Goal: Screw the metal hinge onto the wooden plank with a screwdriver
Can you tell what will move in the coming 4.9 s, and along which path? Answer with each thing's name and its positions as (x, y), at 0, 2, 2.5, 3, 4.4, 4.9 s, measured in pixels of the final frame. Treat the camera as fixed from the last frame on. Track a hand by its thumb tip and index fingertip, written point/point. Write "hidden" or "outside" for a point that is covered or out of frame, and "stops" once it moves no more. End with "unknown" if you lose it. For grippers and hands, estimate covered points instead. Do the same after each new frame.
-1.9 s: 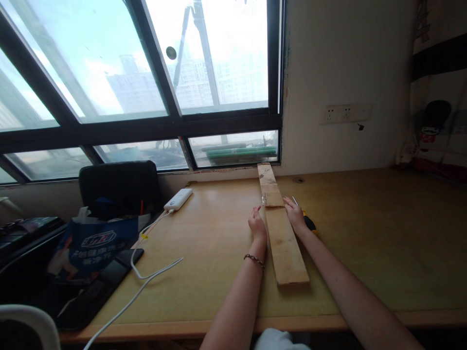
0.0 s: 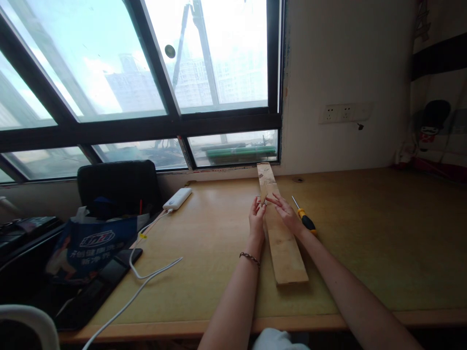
wooden plank with hinged flap: (279, 226) (279, 220) (323, 211) (361, 188) (349, 169) (350, 169)
left hand: (265, 206)/(258, 197) (273, 210)/(276, 210) (319, 218)/(318, 217) (371, 223)/(362, 212) (353, 204)/(352, 198) (349, 215)/(342, 208)

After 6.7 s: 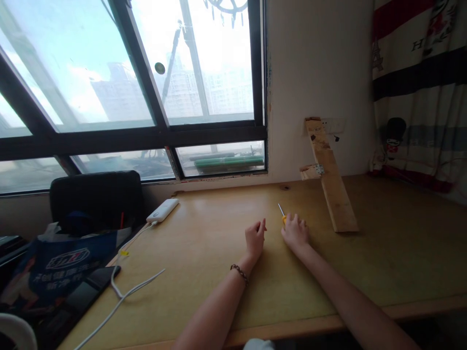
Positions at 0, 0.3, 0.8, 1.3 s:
yellow and black screwdriver: (285, 221) (295, 217) (312, 216) (313, 217)
left hand: (266, 220)/(267, 232) (259, 220)/(262, 231) (255, 219)/(259, 229) (255, 219)/(258, 230)
right hand: (287, 226)/(290, 218) (298, 223)/(297, 222) (316, 222)/(314, 219) (315, 220)/(312, 217)

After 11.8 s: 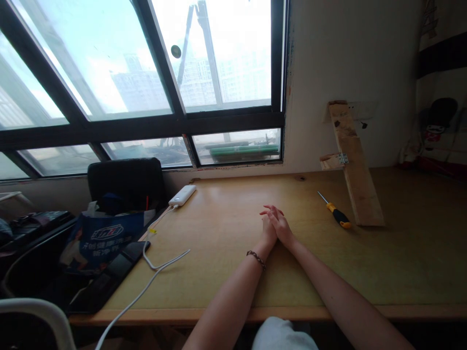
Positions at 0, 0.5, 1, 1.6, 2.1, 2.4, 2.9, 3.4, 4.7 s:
yellow and black screwdriver: (335, 211) (335, 211) (335, 211) (330, 208) (332, 207) (319, 208) (311, 214) (311, 216) (314, 220)
right hand: (270, 212)/(265, 207) (270, 212)/(266, 207) (269, 212)/(270, 201) (328, 208)/(328, 206) (337, 212)/(332, 209) (321, 212)/(317, 205) (310, 217)/(310, 211) (309, 219)/(310, 212) (376, 198)/(369, 203)

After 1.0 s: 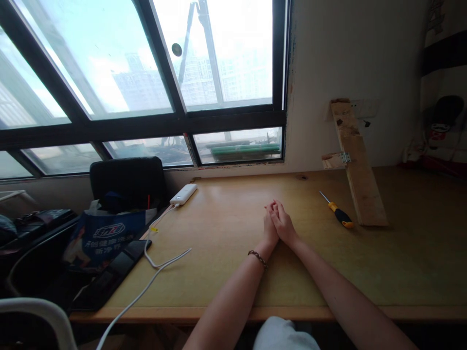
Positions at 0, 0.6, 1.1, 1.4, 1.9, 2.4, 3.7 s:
yellow and black screwdriver: (337, 211) (332, 207) (334, 206) (321, 207) (312, 213) (313, 215) (316, 219)
left hand: (278, 208)/(280, 206) (291, 218)/(293, 219) (294, 221)/(295, 223) (293, 222)/(295, 224) (296, 224)/(299, 224) (297, 226)/(300, 226) (362, 204)/(351, 196)
right hand: (271, 211)/(271, 200) (329, 207)/(330, 205) (338, 211)/(334, 208) (322, 211)/(319, 204) (312, 216)/(311, 210) (310, 218)/(312, 211) (378, 197)/(371, 202)

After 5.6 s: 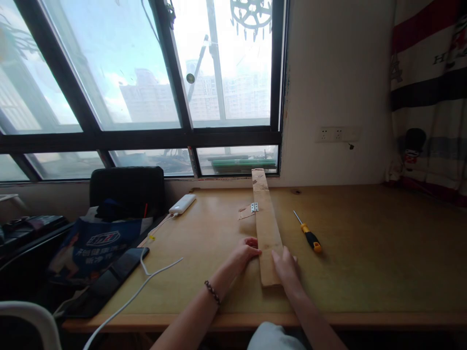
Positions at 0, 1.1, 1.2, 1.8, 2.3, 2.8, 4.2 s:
yellow and black screwdriver: (308, 234) (308, 234) (308, 234) (305, 226) (274, 181) (268, 184) (264, 185)
left hand: (262, 253)/(260, 244) (258, 232)/(253, 228) (259, 229)/(254, 225) (251, 209)/(256, 209) stops

